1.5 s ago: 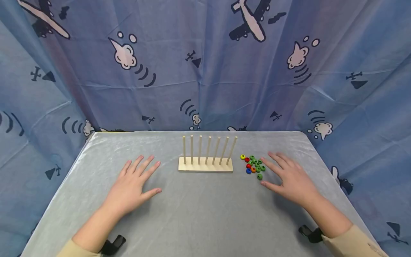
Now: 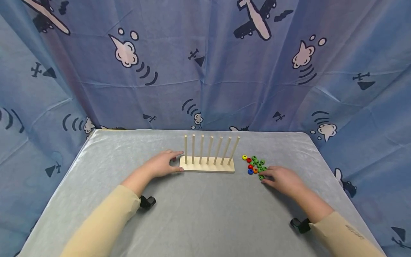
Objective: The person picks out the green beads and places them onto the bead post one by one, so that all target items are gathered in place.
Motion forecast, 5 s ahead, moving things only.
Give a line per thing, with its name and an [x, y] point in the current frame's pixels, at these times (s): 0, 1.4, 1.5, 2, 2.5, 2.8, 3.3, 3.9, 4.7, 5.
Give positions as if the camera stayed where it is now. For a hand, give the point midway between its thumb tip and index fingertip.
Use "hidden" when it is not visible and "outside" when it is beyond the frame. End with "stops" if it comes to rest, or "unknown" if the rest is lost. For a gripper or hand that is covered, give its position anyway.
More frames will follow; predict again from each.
green bead: [261, 178] [254, 162] [254, 160] [247, 138] [239, 136] [238, 136] [236, 141] [231, 155] [229, 164] [228, 164]
right hand: [267, 179] [260, 163] [259, 160] [252, 140] [244, 136] [244, 137] [241, 143] [238, 156] [236, 164] [238, 163]

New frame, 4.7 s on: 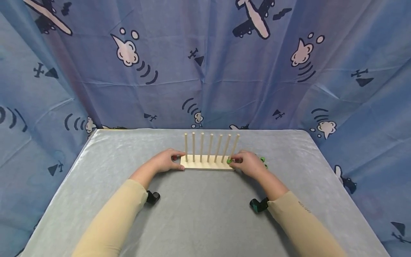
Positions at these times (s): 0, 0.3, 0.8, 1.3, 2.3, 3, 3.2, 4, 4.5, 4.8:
green bead: [266, 166] [266, 166] [266, 166] [266, 166] [265, 165] [266, 154] [262, 150] [245, 134] [239, 133] [238, 134]
right hand: [236, 162] [238, 161] [260, 158] [275, 164] [272, 165] [271, 155] [268, 151] [251, 136] [245, 135] [243, 135]

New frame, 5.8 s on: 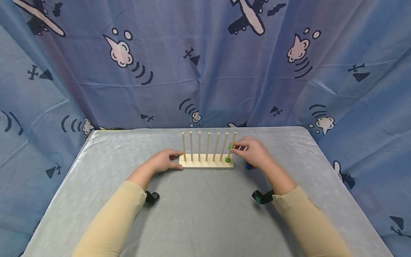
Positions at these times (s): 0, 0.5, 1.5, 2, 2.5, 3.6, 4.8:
green bead: [231, 147] [228, 157] stops
green bead: [259, 166] [259, 166] [259, 166] [259, 166] [259, 166] [260, 166] [248, 142]
right hand: [237, 149] [235, 158] [249, 154] [270, 161] [267, 166] [267, 164] [255, 143]

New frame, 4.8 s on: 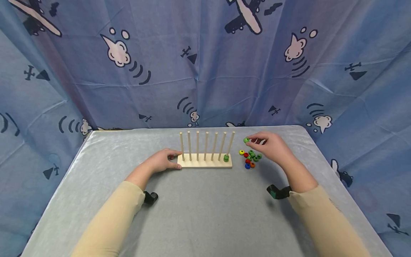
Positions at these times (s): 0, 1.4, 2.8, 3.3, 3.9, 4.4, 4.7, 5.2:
green bead: [247, 141] [234, 132] [227, 153] stops
right hand: [253, 142] [240, 133] [235, 154] [235, 155] [247, 153] [266, 154] stops

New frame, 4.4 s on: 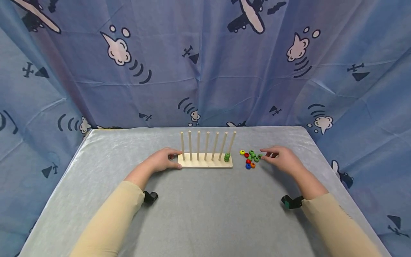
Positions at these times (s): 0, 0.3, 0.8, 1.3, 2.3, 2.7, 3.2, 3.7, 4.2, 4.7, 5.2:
green bead: [259, 156] [259, 156] [260, 156] [259, 156] [258, 147] [253, 140] [244, 132] [237, 129] [235, 131] [234, 133] [233, 139]
right hand: [267, 154] [268, 156] [266, 157] [266, 156] [264, 148] [258, 142] [249, 133] [243, 130] [240, 131] [240, 133] [239, 140]

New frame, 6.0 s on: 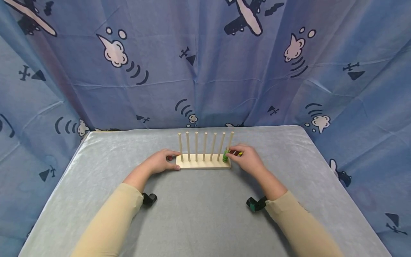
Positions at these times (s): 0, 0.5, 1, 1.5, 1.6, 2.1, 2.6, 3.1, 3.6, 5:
green bead: [254, 160] [254, 160] [254, 160] [254, 160] [254, 160] [255, 159] [256, 158] [256, 150] [249, 141] [233, 131]
right hand: [233, 153] [234, 152] [248, 151] [263, 156] [263, 158] [261, 159] [263, 158] [263, 151] [255, 143] [238, 133]

